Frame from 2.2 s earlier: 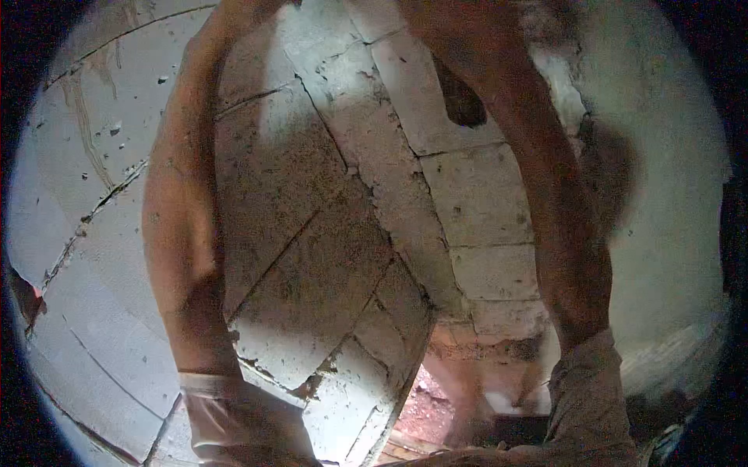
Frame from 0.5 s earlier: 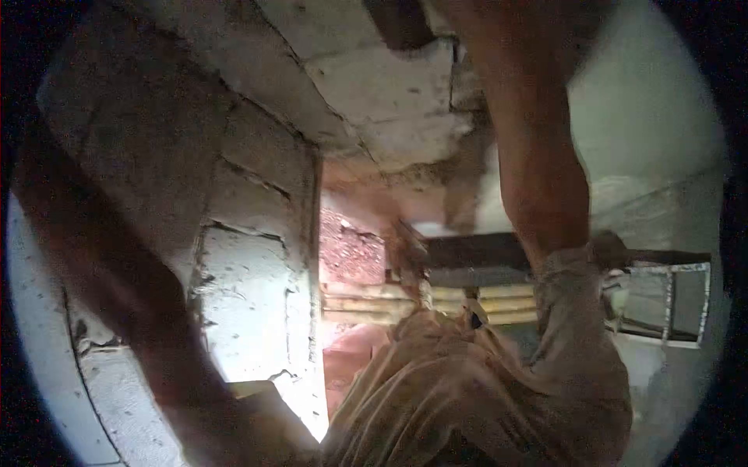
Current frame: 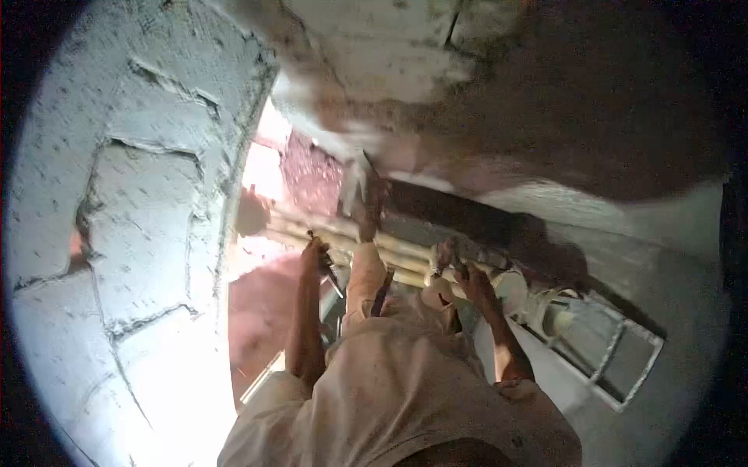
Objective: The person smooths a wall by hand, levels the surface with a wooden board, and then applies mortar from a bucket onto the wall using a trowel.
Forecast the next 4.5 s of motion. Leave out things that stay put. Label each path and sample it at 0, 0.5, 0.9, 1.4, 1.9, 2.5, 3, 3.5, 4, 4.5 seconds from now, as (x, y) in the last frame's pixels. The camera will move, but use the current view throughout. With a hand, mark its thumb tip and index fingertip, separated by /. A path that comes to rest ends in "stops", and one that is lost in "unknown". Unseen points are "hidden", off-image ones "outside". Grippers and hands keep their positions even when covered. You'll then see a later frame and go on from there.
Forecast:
hammer with wooden handle: (453, 262) (464, 284) (375, 257) (335, 255) (328, 248) (341, 237) (338, 235) (335, 240) stops
metal chisel: (332, 277) (400, 311) hidden hidden hidden hidden hidden hidden hidden hidden
left hand: (318, 232)/(322, 238) (376, 275)/(382, 282) (365, 250)/(369, 248) (328, 238)/(327, 238) (321, 240)/(308, 240) (337, 233)/(320, 236) (332, 244)/(322, 241) (340, 248)/(334, 248) (334, 249)/(330, 248) (348, 171)/(342, 160)
right hand: (455, 269)/(464, 266) (450, 280)/(450, 252) (386, 275)/(379, 253) (383, 149)/(381, 135) (392, 117)/(387, 107) (390, 115)/(391, 99) (389, 115)/(386, 103) (388, 113)/(387, 99) (389, 112)/(388, 98) (388, 115)/(386, 104)

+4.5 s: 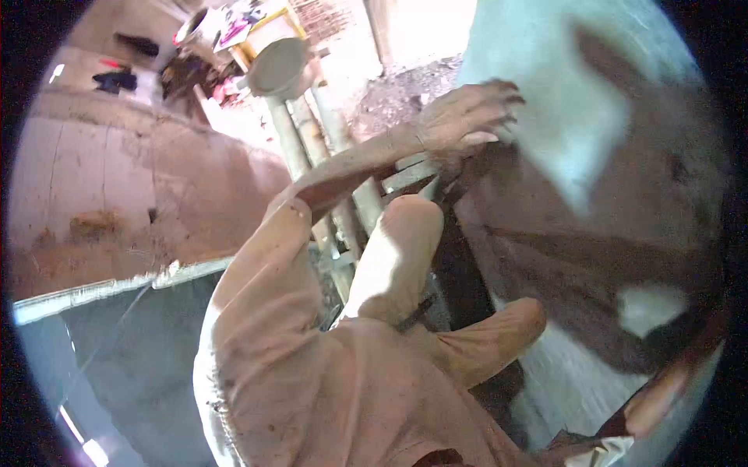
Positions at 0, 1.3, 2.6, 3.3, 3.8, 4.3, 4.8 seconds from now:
long wooden straightedge board: (460, 173) (472, 178) (437, 185) (437, 187) (437, 195) (436, 199) (442, 215)
left hand: (492, 137)/(507, 111) (510, 140)/(512, 113) (478, 198)/(480, 185) (473, 209)/(483, 195) (471, 227)/(484, 209) (466, 229)/(478, 211) (474, 248)/(490, 226)

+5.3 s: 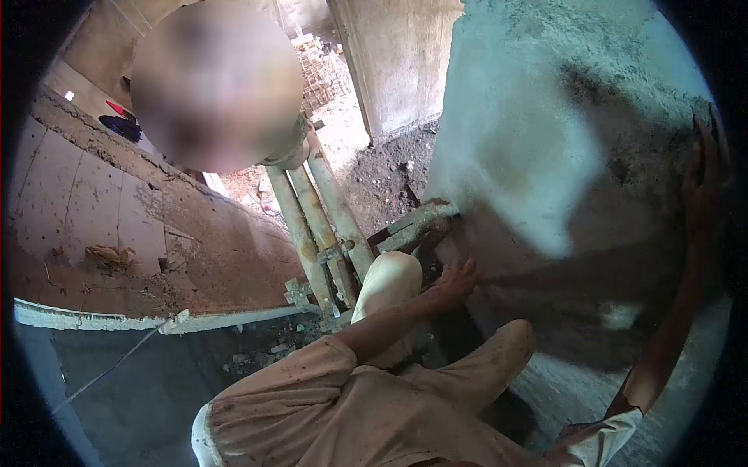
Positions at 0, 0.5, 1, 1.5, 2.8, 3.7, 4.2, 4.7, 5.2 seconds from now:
long wooden straightedge board: (432, 269) (432, 268) hidden hidden hidden hidden (702, 136) hidden hidden
left hand: (468, 288)/(477, 268) (470, 289)/(477, 271) (466, 282)/(470, 261) (466, 285)/(466, 255) unknown

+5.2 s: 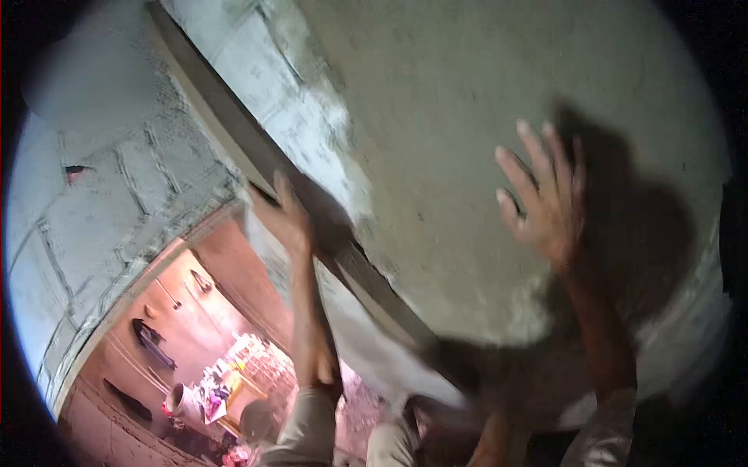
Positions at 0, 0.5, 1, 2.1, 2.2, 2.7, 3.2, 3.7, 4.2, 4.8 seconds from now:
long wooden straightedge board: (298, 204) (337, 253) (330, 233) (292, 198) (292, 200) (291, 191) (294, 180) (315, 211) (341, 246) (300, 196)
left hand: (280, 172)/(253, 165) (249, 131)/(220, 133) (259, 121)/(235, 132) (370, 281)/(332, 265) (388, 290)/(348, 272) (346, 246)/(306, 235) (346, 236)/(304, 226) (360, 257)/(320, 248) (367, 256)/(321, 250) (369, 257)/(321, 241)
right hand: (507, 193)/(502, 150) (513, 171)/(509, 145) (492, 235)/(492, 218) (454, 359)/(443, 353) (456, 359)/(446, 351) (450, 362)/(443, 354) (452, 359)/(443, 353) (451, 360)/(440, 355) (450, 360)/(440, 356) (456, 359)/(445, 354)

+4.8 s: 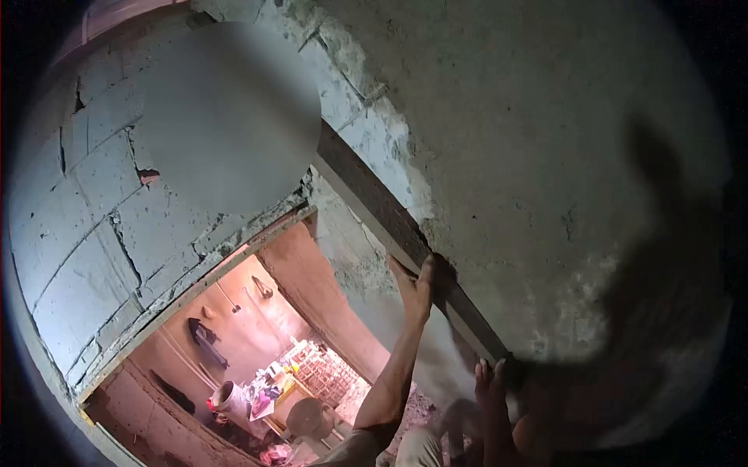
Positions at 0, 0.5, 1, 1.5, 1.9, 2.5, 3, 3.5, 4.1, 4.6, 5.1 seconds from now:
long wooden straightedge board: (368, 201) (362, 179) (367, 182) (382, 207) (397, 215) (312, 242) (329, 241) (295, 184) (332, 246) (367, 298) (369, 299)
left hand: (429, 255)/(386, 241) (406, 223)/(367, 213) (402, 219)/(365, 213) (410, 229)/(372, 223) (419, 244)/(382, 241) (346, 274)/(322, 271) (351, 265)/(330, 263) (350, 266)/(330, 265) (350, 274)/(339, 271) (349, 285)/(341, 278) (347, 286)/(342, 283)
right hand: (506, 359)/(496, 355) (487, 350)/(480, 344) (479, 347)/(477, 338) (488, 348)/(478, 340) (490, 340)/(476, 342) (563, 154)/(569, 115) (572, 149)/(576, 112) (571, 159)/(576, 124) (571, 145)/(574, 114) (557, 159)/(568, 112) (547, 189)/(547, 148)

